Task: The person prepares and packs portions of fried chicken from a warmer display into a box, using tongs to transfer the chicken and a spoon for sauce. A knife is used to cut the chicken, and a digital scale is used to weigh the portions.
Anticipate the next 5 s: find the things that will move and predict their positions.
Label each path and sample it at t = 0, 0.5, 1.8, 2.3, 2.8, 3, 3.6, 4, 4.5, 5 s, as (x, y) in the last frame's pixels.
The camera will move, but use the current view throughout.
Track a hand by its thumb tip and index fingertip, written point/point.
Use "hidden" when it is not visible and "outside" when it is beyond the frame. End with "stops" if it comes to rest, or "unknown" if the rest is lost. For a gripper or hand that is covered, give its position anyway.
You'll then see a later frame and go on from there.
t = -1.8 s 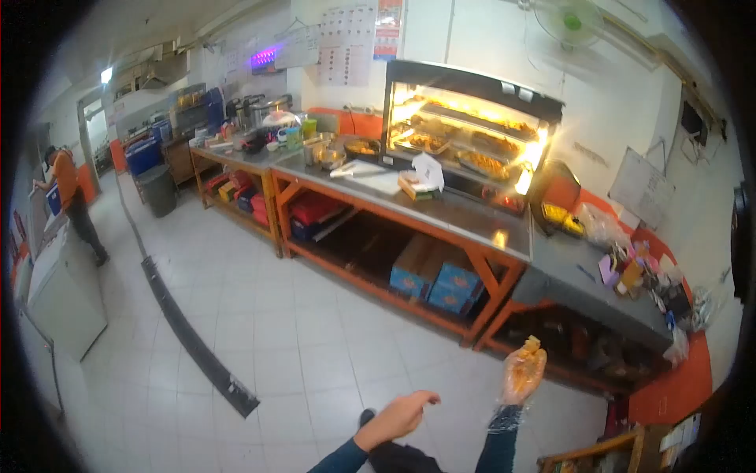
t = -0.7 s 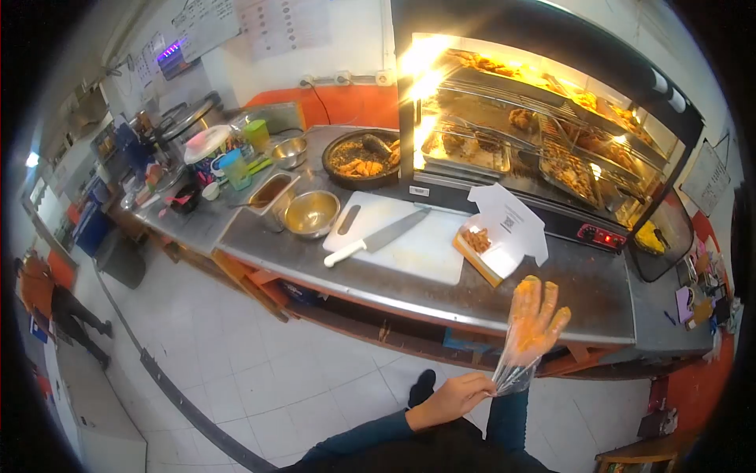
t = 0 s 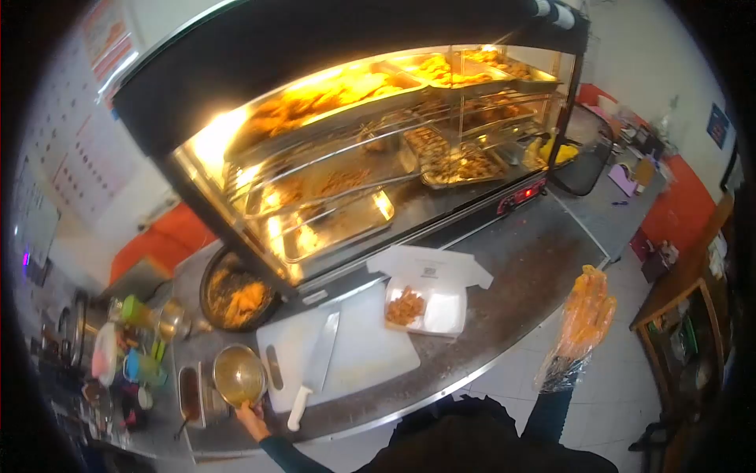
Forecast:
steel mixing bowl: (239, 375) (503, 305) (518, 243) stops
sliding glass warmer door: (502, 118) (502, 118) (502, 118) (504, 116) (496, 121) (485, 131) (443, 129) hidden hidden hidden
left hand: (245, 398)/(241, 394) (478, 319)/(474, 314) (495, 271)/(482, 263) (577, 128)/(575, 117) (566, 123)/(566, 116) (556, 125)/(555, 121) (508, 137)/(504, 134) (614, 154)/(614, 152) (672, 232)/(669, 223) (646, 168)/(636, 157)
right hand: (614, 303)/(605, 275) (638, 288)/(635, 270) (631, 218)/(625, 207) unknown

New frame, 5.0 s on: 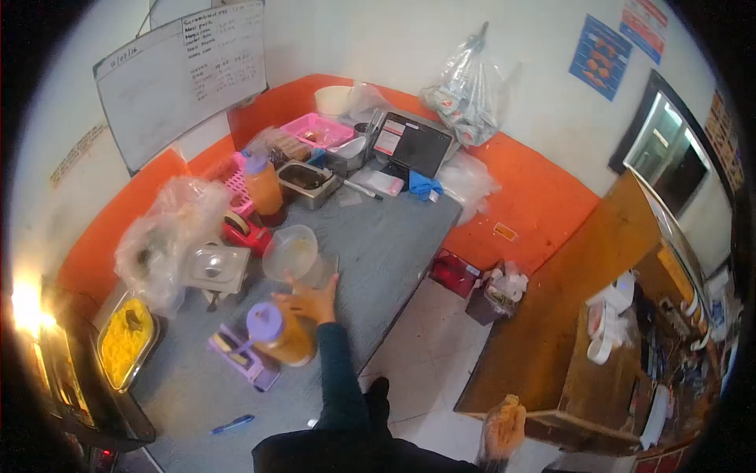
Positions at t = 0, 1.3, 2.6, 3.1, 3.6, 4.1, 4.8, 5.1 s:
small digital scale: (317, 274) (335, 457) outside stops
clear plastic bowl: (293, 254) (298, 457) outside stops
left hand: (335, 277)/(283, 276) outside outside unknown
right hand: (523, 411)/(518, 401) (411, 340)/(389, 341) (118, 467)/(107, 460) unknown

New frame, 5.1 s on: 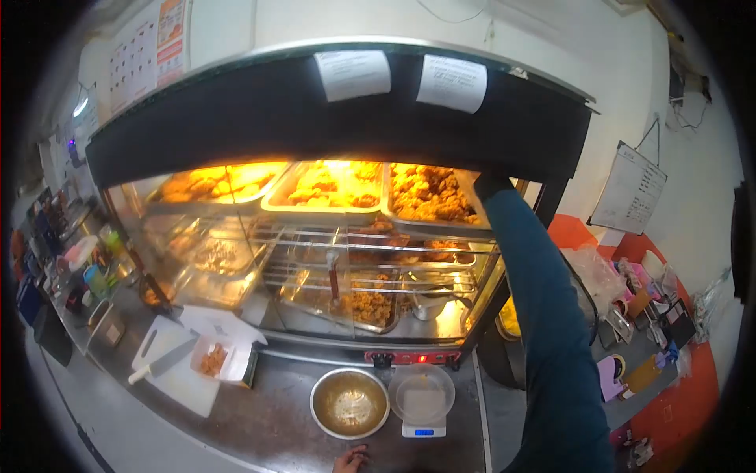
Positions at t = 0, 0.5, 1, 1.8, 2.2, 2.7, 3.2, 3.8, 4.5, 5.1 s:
left hand: (360, 453)/(365, 446) (359, 452)/(364, 445) (356, 458)/(357, 448) (379, 457)/(382, 448) (383, 461)/(387, 452) (375, 463)/(378, 453) (373, 459)/(375, 450) (365, 461)/(368, 451) (366, 458)/(369, 448) (367, 466)/(369, 455)
right hand: (440, 130)/(425, 113) (444, 77)/(430, 62) (417, 159)/(406, 149) (474, 206)/(465, 189) (430, 398)/(424, 386) (464, 377)/(461, 363) (469, 375)/(466, 362) (428, 402)/(424, 397) (430, 367)/(427, 349) (375, 341)/(372, 316)

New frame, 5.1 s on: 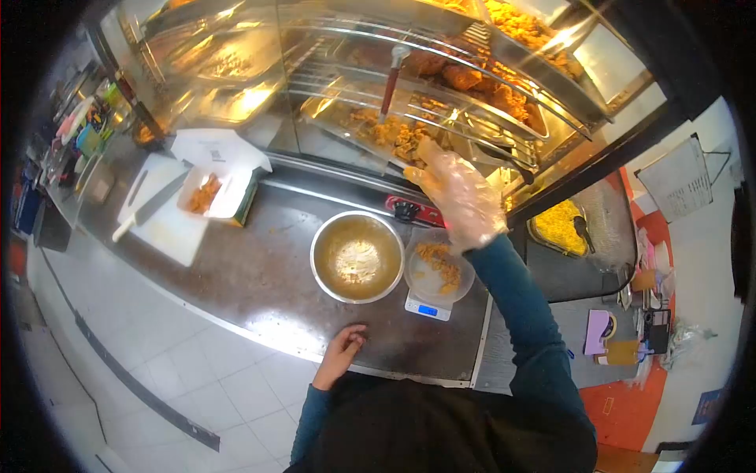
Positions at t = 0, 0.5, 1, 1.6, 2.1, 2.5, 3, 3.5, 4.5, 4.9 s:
large handful of fried chicken pieces: hidden hidden hidden hidden hidden hidden (424, 149) (394, 147) (420, 147) (466, 185)
left hand: (361, 341)/(365, 328) (323, 343)/(323, 332) (315, 344)/(312, 333) (309, 339)/(312, 333) (307, 337)/(312, 330) (307, 338)/(312, 329) (305, 337)/(312, 328) (303, 335)/(311, 325) (306, 341)/(316, 329) (305, 336)/(311, 325)
right hand: (424, 182)/(429, 149) (362, 142)/(363, 133) (364, 173)/(366, 166) (388, 171)/(390, 166) (400, 178)/(403, 175) (408, 188)/(411, 186) (416, 182)/(418, 181) (404, 141)/(410, 141) (414, 167)/(410, 150) (468, 188)/(479, 166)

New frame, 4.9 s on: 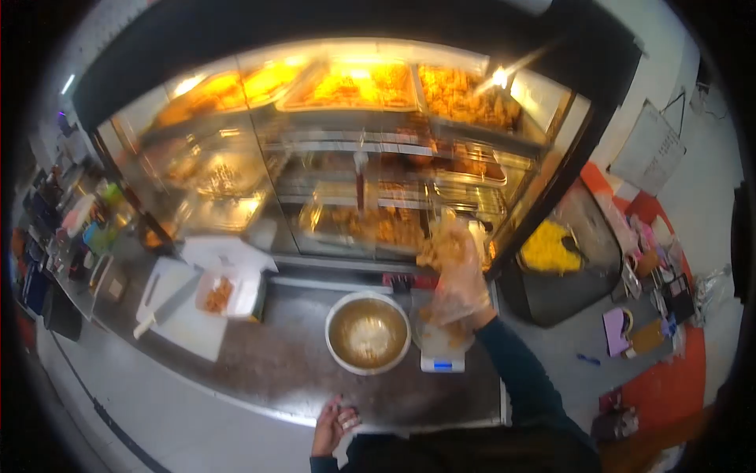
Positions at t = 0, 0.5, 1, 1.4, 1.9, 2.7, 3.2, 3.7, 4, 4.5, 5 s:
large handful of fried chicken pieces: (442, 250) (474, 300) (471, 303) (475, 302) (461, 319) (441, 327) stops
few fried chicken pieces: hidden hidden hidden hidden hidden hidden (450, 278) (461, 320) (444, 329) stops
right hand: (440, 254)/(445, 233) (470, 297)/(472, 276) (463, 302)/(459, 282) (474, 287)/(460, 271) (447, 317)/(444, 297) (397, 226)/(391, 217) (430, 283)/(426, 264) (448, 319)/(445, 299) (478, 290)/(476, 276) (403, 256)/(393, 236) (396, 224)/(394, 220)

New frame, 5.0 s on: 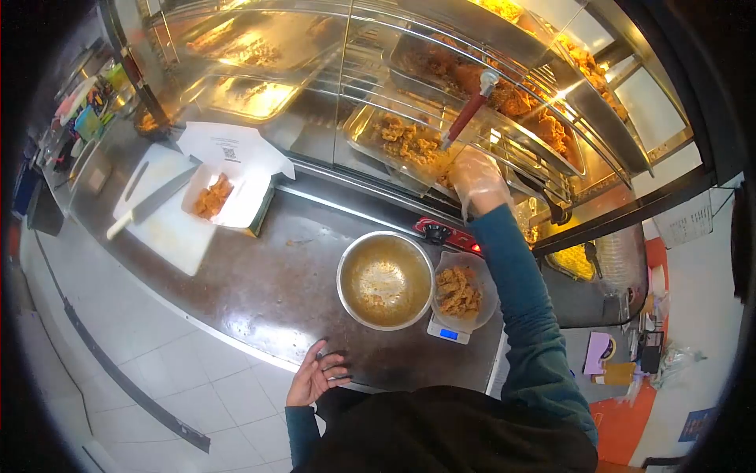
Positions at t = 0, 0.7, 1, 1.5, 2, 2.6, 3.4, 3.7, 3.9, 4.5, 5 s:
steel mixing bowl: (385, 280) (385, 280) (385, 280) (385, 280) (385, 280) (385, 280) (385, 280) (385, 280) (385, 280) (385, 280) (347, 313)
sliding glass warmer door: (396, 77) (396, 77) (396, 77) (345, 60) (462, 96) (480, 96) stops
clear plastic bowl: (463, 292) (463, 292) (463, 292) (463, 292) (463, 292) (463, 292) (473, 323) (409, 296) (418, 284) (464, 309) hidden
large handful of fried chicken pieces: (458, 292) (458, 292) (458, 292) (458, 292) (458, 292) (458, 292) (463, 319) (396, 292) (405, 306) (405, 306) (351, 321)
fried chicken piece: (450, 175) (482, 292) (482, 292) (482, 292) (482, 292) (482, 292) hidden hidden hidden hidden hidden
left hand: (315, 361)/(323, 341) (316, 359)/(325, 339) (298, 332)/(301, 308) (487, 127)/(478, 103) (589, 198)/(593, 193) (518, 294)/(506, 290) (442, 351)/(439, 337) (393, 332)/(385, 310) (386, 323)/(390, 309) (426, 332)/(402, 324) (328, 338)/(336, 331)
right hand: (457, 167)/(455, 162) (512, 291)/(517, 274) (569, 311)/(567, 295) (600, 393)/(605, 374) (599, 398)/(601, 384) (599, 387)/(600, 370) (588, 367)/(586, 354) (586, 357)/(586, 345) (581, 358)/(581, 343) (582, 358)/(579, 345) (485, 340)/(471, 324)

